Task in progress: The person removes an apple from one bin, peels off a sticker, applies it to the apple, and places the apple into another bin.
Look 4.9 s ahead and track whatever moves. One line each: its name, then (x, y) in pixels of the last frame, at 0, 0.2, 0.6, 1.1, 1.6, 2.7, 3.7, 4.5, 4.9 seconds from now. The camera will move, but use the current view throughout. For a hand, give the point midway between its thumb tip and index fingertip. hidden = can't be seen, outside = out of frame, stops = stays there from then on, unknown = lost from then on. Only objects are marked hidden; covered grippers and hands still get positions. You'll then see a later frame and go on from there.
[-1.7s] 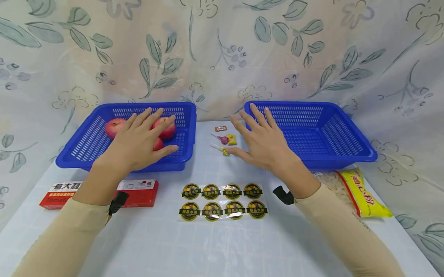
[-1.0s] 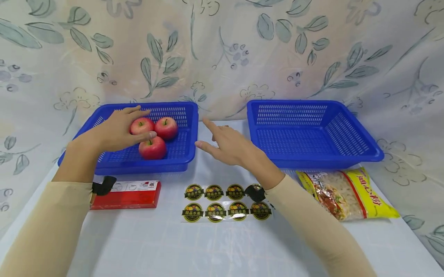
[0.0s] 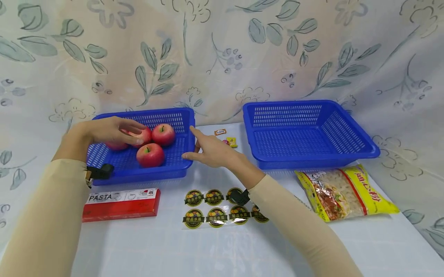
red apple: (150, 155) (150, 155) (152, 156) (149, 155) (147, 144) (193, 149) (222, 160) (222, 169) (221, 169)
left hand: (145, 138) (147, 141) (153, 152) (154, 152) (152, 142) (190, 148) (220, 161) (221, 169) (212, 172)
right hand: (187, 141) (187, 141) (187, 140) (186, 140) (189, 142) (207, 150) (227, 160) (228, 169) (228, 167)

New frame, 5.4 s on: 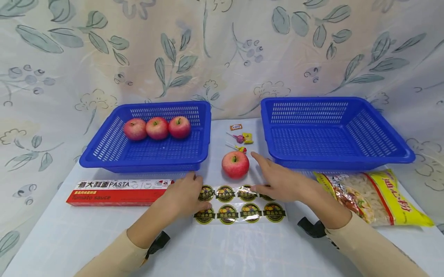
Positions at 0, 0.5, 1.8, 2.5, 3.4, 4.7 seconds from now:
round black and gold sticker: (205, 193) (208, 194) (215, 196) (234, 181) (237, 176) (238, 172)
round black and gold sticker: (225, 194) (229, 198) (228, 206) stops
clear sticker sheet: (238, 203) (240, 212) (241, 216) stops
left hand: (207, 196) (205, 197) (206, 204) (229, 182) (231, 174) (233, 171)
right hand: (252, 169) (241, 178) (224, 192) (242, 178) (242, 169) (239, 164)

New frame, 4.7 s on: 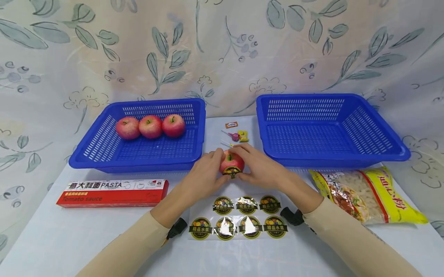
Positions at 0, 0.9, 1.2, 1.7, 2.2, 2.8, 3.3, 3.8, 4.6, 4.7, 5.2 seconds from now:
red apple: (232, 163) (231, 173) (238, 175) (267, 154) (285, 111) (279, 105) (275, 119) stops
round black and gold sticker: (232, 172) (231, 181) (237, 184) (266, 164) (285, 118) (278, 109) (274, 123) (274, 126) stops
left hand: (228, 170) (227, 177) (233, 174) (246, 155) (271, 140) (270, 138) (271, 140) (267, 141) (213, 130) (205, 126) (184, 115)
right hand: (234, 164) (234, 173) (241, 177) (271, 156) (290, 111) (281, 105) (277, 117) (277, 116) (260, 120) (253, 124) (221, 136)

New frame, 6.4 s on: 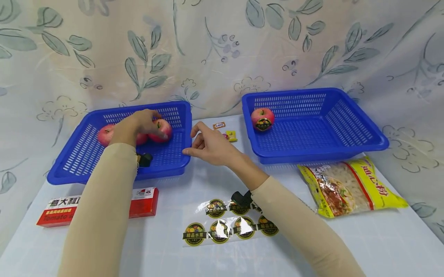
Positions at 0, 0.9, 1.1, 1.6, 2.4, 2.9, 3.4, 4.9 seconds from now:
red apple: (160, 131) (161, 128) (169, 132) (198, 149) (223, 167) (223, 168) (219, 168) (219, 168)
left hand: (165, 127) (166, 125) (171, 128) (199, 146) (222, 166) (222, 166) (208, 180) (204, 216)
right hand: (189, 145) (196, 141) (201, 138) (215, 147) (230, 166) (230, 165) (232, 167) (221, 205)

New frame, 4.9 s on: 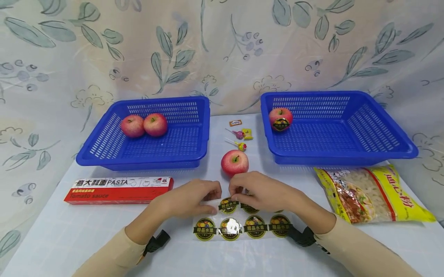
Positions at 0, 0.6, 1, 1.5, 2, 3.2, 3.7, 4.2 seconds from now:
red apple: (234, 164) (234, 164) (235, 164) (236, 163) (236, 164) (239, 172) (271, 168) (295, 125)
round black and gold sticker: (228, 205) (235, 184) (236, 179) (238, 178) (237, 172) (239, 182) (272, 180) (297, 135)
left hand: (218, 208) (228, 181) (230, 176) (230, 171) (234, 166) (236, 174) (248, 163) (271, 139)
right hand: (235, 200) (241, 179) (243, 174) (243, 169) (239, 163) (243, 174) (273, 171) (297, 126)

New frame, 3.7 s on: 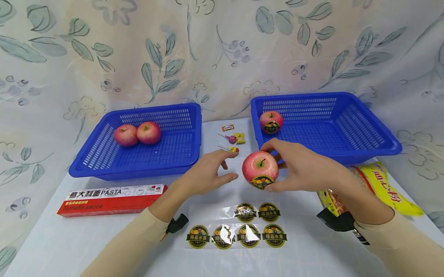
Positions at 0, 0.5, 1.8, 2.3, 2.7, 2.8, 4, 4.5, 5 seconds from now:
red apple: (260, 169) (281, 127) (293, 120) stops
red apple: (148, 133) (148, 133) (148, 133) (148, 133) (148, 133) (148, 133) (149, 132) (147, 122) (151, 122)
round black and gold sticker: (262, 182) (284, 136) (295, 125) stops
left hand: (240, 166) (261, 142) (265, 142) (246, 138) (216, 124) (203, 119) (151, 129) (149, 119) (154, 120)
right hand: (263, 172) (285, 128) (297, 118) (279, 102) (250, 108) (241, 112) (197, 138) (196, 139) (202, 145)

